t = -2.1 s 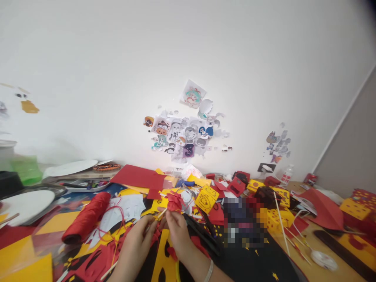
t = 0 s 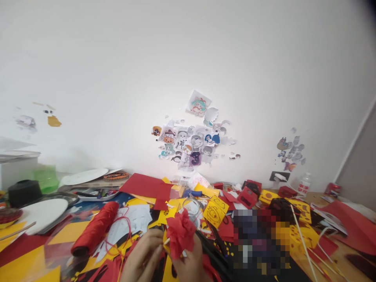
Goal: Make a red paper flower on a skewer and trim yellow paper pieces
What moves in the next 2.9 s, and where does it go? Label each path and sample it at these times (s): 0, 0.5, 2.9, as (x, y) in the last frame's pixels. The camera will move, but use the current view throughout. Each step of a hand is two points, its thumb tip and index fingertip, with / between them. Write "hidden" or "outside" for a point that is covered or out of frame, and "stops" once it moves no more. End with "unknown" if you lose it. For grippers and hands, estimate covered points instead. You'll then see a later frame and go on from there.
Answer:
red paper flower on a skewer: (180, 232) (178, 236) (166, 240)
left hand: (163, 249)/(167, 249) (163, 257)/(167, 254) (160, 255)/(161, 254)
right hand: (168, 247)/(168, 231) (168, 262)/(162, 261) (168, 251)/(163, 257)

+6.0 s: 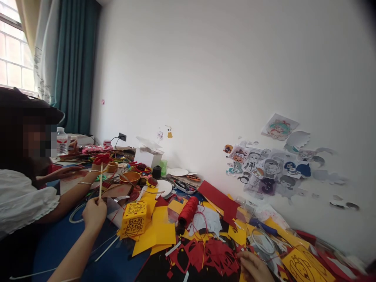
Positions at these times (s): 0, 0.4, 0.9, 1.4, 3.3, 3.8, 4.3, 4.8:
red paper flower on a skewer: (102, 161) (101, 170) (115, 176) hidden hidden hidden hidden hidden
yellow paper cube lantern with cat drawing: (305, 266) (305, 266) (305, 266) (305, 266) (274, 232) (240, 239) (238, 240) (235, 235)
left hand: (108, 198)/(103, 196) (111, 197)/(107, 194) (114, 186)/(110, 184) unknown
right hand: (239, 256)/(237, 257) (239, 257)/(236, 258) (238, 257)/(236, 258) (238, 253)/(236, 255) (279, 244)/(288, 225) (240, 258)/(245, 225) (240, 251)/(241, 226) (241, 244)/(238, 226)

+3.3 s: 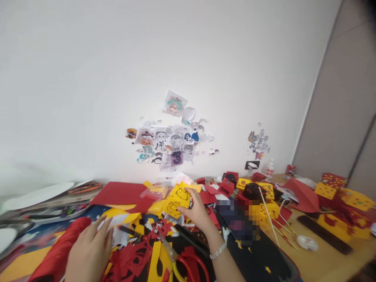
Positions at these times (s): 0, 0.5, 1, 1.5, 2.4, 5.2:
yellow paper cube lantern with cat drawing: (178, 201) (147, 233) (145, 236) (142, 233) (149, 234) hidden
left hand: (113, 231)/(115, 219) (132, 244)/(136, 219) (137, 244)/(144, 223) (138, 240)/(144, 222) (142, 242)/(144, 225) unknown
right hand: (181, 208)/(185, 189) (144, 257)/(148, 217) (143, 251)/(144, 221) (145, 241)/(141, 224) (151, 245)/(144, 242) unknown

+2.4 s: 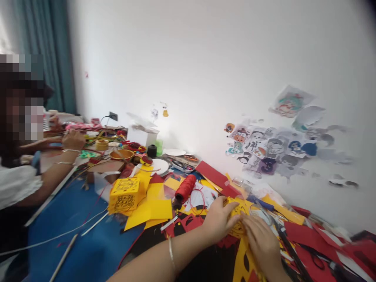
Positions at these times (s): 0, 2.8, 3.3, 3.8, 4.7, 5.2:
yellow paper cube lantern with cat drawing: (238, 217) hidden (232, 205) (232, 205) (239, 215) (237, 220)

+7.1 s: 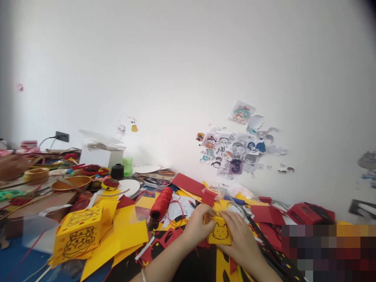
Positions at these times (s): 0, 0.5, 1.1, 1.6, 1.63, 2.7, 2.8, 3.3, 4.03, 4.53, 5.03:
yellow paper cube lantern with cat drawing: (219, 229) (218, 227) (217, 222) (227, 210) (228, 210) (212, 229) (216, 240) (237, 236) (238, 233) (232, 233) (228, 238)
left hand: (209, 222)/(212, 219) (209, 220)/(213, 217) (205, 208)/(208, 206) (214, 208)/(208, 216) (213, 206)/(207, 215) (245, 159)/(242, 156) (246, 168)/(243, 164) (256, 168)/(251, 165) (250, 209)/(242, 205) (237, 215)/(233, 213) (229, 217)/(231, 214)
right hand: (219, 241)/(219, 214) (218, 244)/(219, 214) (220, 247)/(221, 207) (227, 227)/(234, 198) (228, 225)/(236, 198) (245, 208)/(239, 199) (246, 208)/(232, 202) (252, 208)/(237, 207) (265, 202)/(250, 204) (256, 208)/(252, 203) (256, 215)/(256, 211)

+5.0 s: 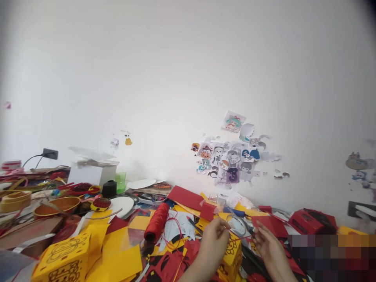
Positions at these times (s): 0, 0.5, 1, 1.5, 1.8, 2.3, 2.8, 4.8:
yellow paper cube lantern with cat drawing: (229, 259) (226, 252) (224, 249) stops
spool of red thread: (157, 222) (157, 222) (151, 215) (139, 226) stops
large red paper sheet: (186, 197) (186, 197) (186, 197) (188, 192) (192, 190) (190, 191) (187, 195) (192, 196)
left hand: (228, 234)/(230, 231) (216, 220)/(219, 213) (156, 217)/(155, 214) (185, 197)/(181, 195) (195, 198)/(191, 191) (194, 202)/(193, 198) (193, 211)/(189, 207) (163, 170)/(160, 180)
right hand: (257, 228)/(257, 223) (256, 230)/(256, 226) (254, 228)/(255, 229) (252, 223)/(252, 225) (251, 225)/(251, 228) (251, 229)/(252, 231) (249, 231)/(249, 233) (248, 229)/(247, 230)

